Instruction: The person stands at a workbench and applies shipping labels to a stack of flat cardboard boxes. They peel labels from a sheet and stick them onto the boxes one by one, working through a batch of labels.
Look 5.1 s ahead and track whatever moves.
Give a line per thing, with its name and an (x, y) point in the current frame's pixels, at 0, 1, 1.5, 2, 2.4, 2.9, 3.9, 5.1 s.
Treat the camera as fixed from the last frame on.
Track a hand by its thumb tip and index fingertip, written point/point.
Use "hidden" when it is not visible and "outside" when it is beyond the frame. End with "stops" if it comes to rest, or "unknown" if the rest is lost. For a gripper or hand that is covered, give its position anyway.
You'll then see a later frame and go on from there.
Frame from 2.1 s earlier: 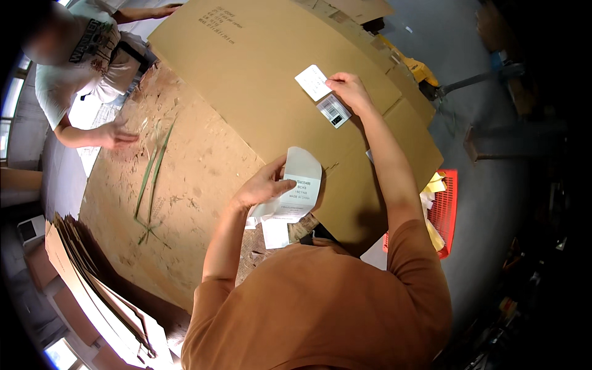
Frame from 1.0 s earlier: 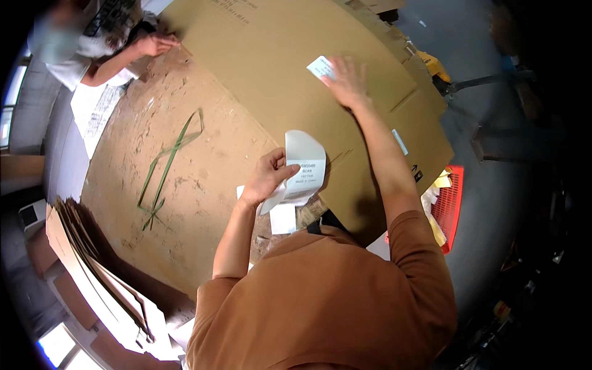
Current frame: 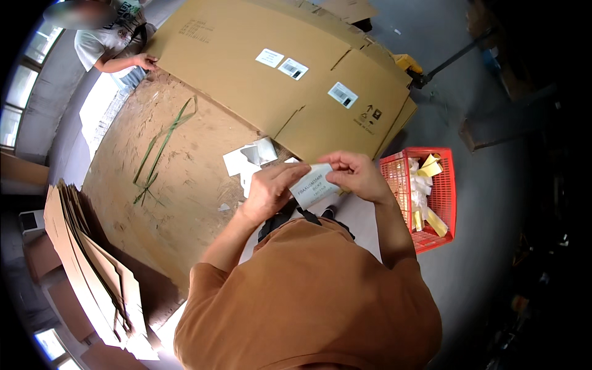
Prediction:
strip of text labels: (310, 188) (412, 215) (383, 195) (302, 150) (296, 145) (300, 135) (319, 135) (341, 176)
strip of barcode labels: (248, 162) (248, 162) (248, 162) (248, 162) (248, 162) (248, 162) (404, 143) (351, 167)
white text label: (314, 187) (467, 178) (392, 93) (288, 56) (289, 59) (285, 56) stops
left hand: (292, 183)/(307, 167) (407, 210)/(402, 214) (375, 186)/(380, 182) (266, 136)/(270, 129) (263, 129)/(265, 124) (262, 114)/(267, 111) (252, 76)/(259, 70) (340, 139)/(346, 125)
right hand: (330, 177)/(322, 162) (469, 182)/(470, 182) (399, 100)/(396, 99) (301, 56)/(302, 57) (301, 59)/(303, 61) (290, 67)/(291, 51) (424, 139)/(435, 109) (356, 130)/(352, 122)

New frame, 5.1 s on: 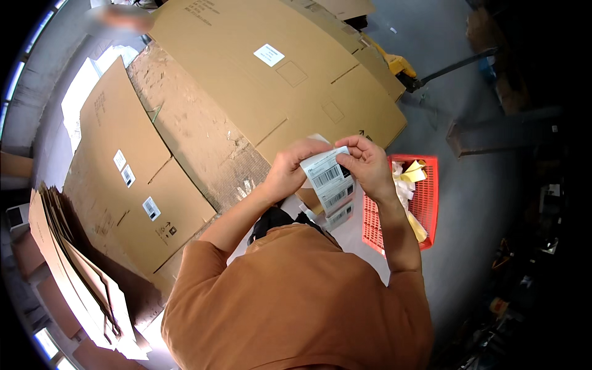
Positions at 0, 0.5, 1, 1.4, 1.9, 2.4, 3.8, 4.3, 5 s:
strip of text labels: (319, 205) (301, 174) (295, 159) (298, 154) (303, 157) (291, 164) (313, 185) (318, 182) (319, 182)
strip of barcode labels: (331, 183) (327, 160) (323, 153) (324, 150) (325, 147) (317, 154) (338, 169) (339, 166) (334, 164)
white barcode label: (326, 170) (318, 104) (295, 77) (293, 75) (293, 76) (287, 70) stops
white barcode label: (337, 195) (329, 156) (320, 143) (323, 139) (321, 138) (311, 145) (331, 114) (329, 115) (321, 111)
white barcode label: hidden hidden hidden hidden hidden (314, 149) (336, 161) (341, 158) (336, 159)
left hand: (321, 164)/(329, 149) (285, 128)/(290, 123) (282, 109)/(281, 89) (285, 104)/(282, 82) (286, 106)/(285, 83) (276, 112)/(282, 108) (307, 157)/(313, 130) (309, 145)/(318, 111) (308, 145)/(313, 112)
right hand: (340, 156)/(337, 147) (341, 96)/(341, 95) (312, 82)/(311, 83) (312, 82)/(312, 84) (306, 84)/(320, 80) (308, 95)/(309, 84) (344, 115)/(343, 116) (342, 115)/(342, 116) (331, 121)/(340, 101)

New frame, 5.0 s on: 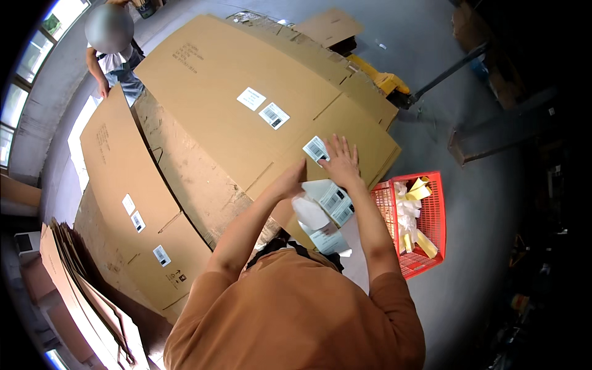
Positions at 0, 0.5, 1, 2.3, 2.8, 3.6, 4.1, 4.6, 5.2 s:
strip of text labels: (317, 222) (314, 256) (251, 296) (298, 282) (308, 268) (287, 223) (286, 224) (279, 199) (277, 191)
strip of barcode labels: (333, 201) (328, 228) (261, 277) (318, 250) (331, 236) (306, 196) (309, 198) (303, 182) (300, 177)
white barcode label: (316, 149) (168, 259) stops
flat cardboard box: (262, 118) (265, 121) (221, 152) (144, 209) stops
white barcode label: (332, 198) hidden hidden (325, 249) (325, 224) (294, 117) stops
white barcode label: hidden hidden hidden hidden (338, 246) (309, 199) (313, 200) (305, 179) (301, 173)
left hand: (304, 187)/(307, 154) (298, 234)/(288, 223) (221, 288)/(209, 272) (283, 248)/(285, 235) (314, 216)/(317, 206) (284, 180)/(286, 179) (286, 181)/(288, 179) (284, 143)/(280, 120) (282, 142)/(284, 141)
right hand: (325, 160)/(333, 139) (380, 143)/(387, 134) (348, 181)/(356, 181) (328, 244)/(319, 206) (338, 214)/(329, 195) (304, 115)/(305, 117) (308, 116)/(308, 118) (306, 118)/(307, 120) (301, 119)/(312, 111)

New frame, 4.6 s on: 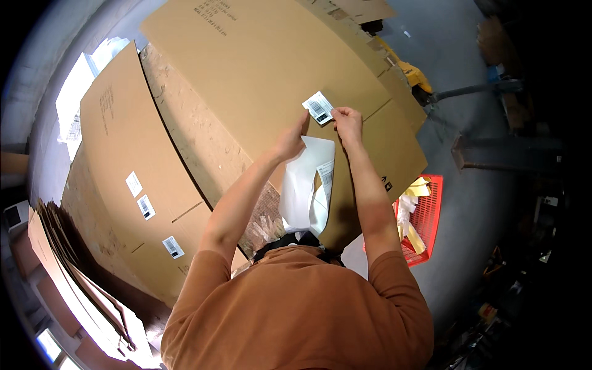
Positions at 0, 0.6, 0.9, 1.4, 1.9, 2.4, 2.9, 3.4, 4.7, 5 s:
strip of text labels: (296, 194) (295, 187) (270, 205) (300, 222) (341, 264) (354, 259) (316, 232) (312, 229) (343, 264) (340, 295)
strip of barcode labels: (323, 180) (320, 175) (310, 177) (320, 196) (370, 245) (382, 249) (348, 217) (344, 218) (318, 283) (322, 324)
white barcode label: (326, 178) (322, 171) (313, 177) (326, 201) (384, 255) (398, 245) (369, 162) (356, 155) (362, 160) (362, 160)
left hand: (308, 136)/(307, 110) (307, 136)/(309, 134) (301, 148)/(302, 149) (305, 169)/(312, 154) (368, 237)/(379, 229) (388, 226)/(387, 223) (338, 196)/(340, 186) (335, 192)/(344, 159) (331, 253)/(354, 249) (317, 348)/(340, 348)
right hand: (333, 111)/(333, 113) (329, 113)/(341, 105) (339, 132)/(342, 113) (342, 195)/(337, 175) (398, 244)/(397, 225) (413, 245)/(417, 239) (378, 162)/(376, 161) (366, 158)/(365, 158) (358, 226)/(360, 207) (340, 280)/(338, 260)

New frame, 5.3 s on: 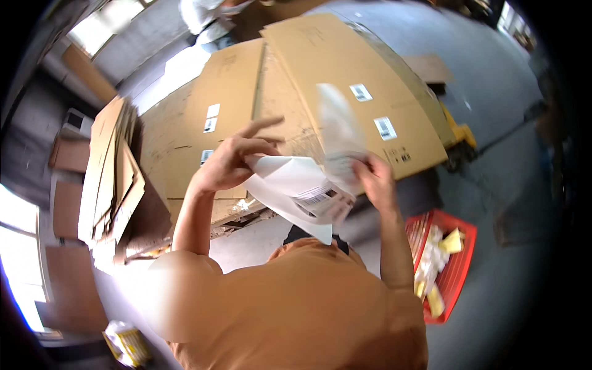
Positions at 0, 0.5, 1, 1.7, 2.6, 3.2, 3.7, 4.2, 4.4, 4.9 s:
strip of text labels: (340, 143) (399, 162) (351, 163) (337, 127) (336, 128) (335, 129) (329, 138) (307, 168) (316, 183) (319, 197)
strip of barcode labels: (296, 192) (269, 193) (308, 212) (322, 218) stops
flat cardboard box: (352, 97) (352, 97) (352, 97) (352, 97) (352, 97) (352, 97) (352, 97) (354, 102) (355, 100) (351, 110)
white text label: hidden hidden (350, 151) (343, 115) (358, 87) (352, 82) (305, 98) stops
left hand: (260, 169)/(283, 156) (271, 170)/(257, 177) (342, 141)/(352, 131) (335, 110)/(337, 111) (342, 100)/(350, 94) (342, 104)/(349, 101) (329, 107)/(339, 108) (310, 154)/(313, 152) (330, 175)/(332, 175) (314, 189)/(314, 191)
right hand: (357, 163)/(355, 156) (411, 157)/(416, 131) (364, 142)/(362, 130) (352, 93)/(354, 89) (366, 91)/(367, 93) (352, 89)/(357, 76) (360, 110)/(378, 103) (418, 146)/(436, 146) (420, 146)/(435, 146) (428, 150)/(432, 160)

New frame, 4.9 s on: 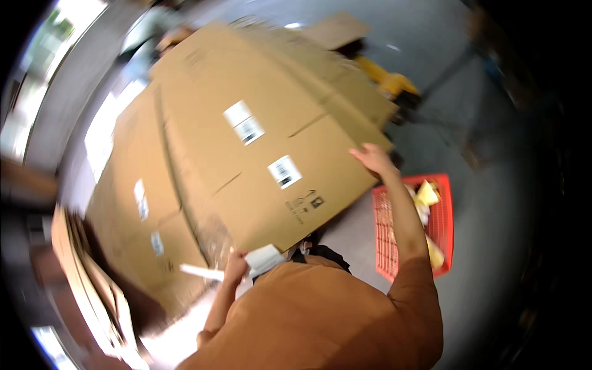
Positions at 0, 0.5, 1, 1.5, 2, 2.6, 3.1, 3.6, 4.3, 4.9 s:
strip of text labels: (262, 260) (262, 267) (277, 267) (325, 205) (367, 182) (342, 154) (340, 151) (340, 150) (341, 139) (311, 176)
strip of barcode labels: (287, 233) (287, 233) (287, 233) (287, 233) hidden hidden hidden hidden hidden (370, 171)
flat cardboard box: (250, 143) (243, 150) (214, 176) (196, 180) stops
white text label: hidden hidden hidden (330, 208) (371, 166) (331, 83) stops
left hand: (253, 257)/(256, 256) (242, 278)/(242, 267) (263, 277)/(259, 269) (300, 202)/(294, 177) (354, 165)/(353, 162) (329, 123)/(329, 110) (329, 118)/(329, 99) (331, 116)/(331, 102) (334, 103)/(337, 96) (307, 132)/(317, 126)
right hand: (350, 151)/(361, 157) (340, 159)/(335, 158) (281, 197)/(278, 182) (333, 191)/(327, 183) (377, 157)/(378, 153) (343, 87)/(342, 88) (341, 93)/(341, 94) (328, 90)/(332, 75) (346, 141)/(343, 130) (386, 174)/(384, 156)

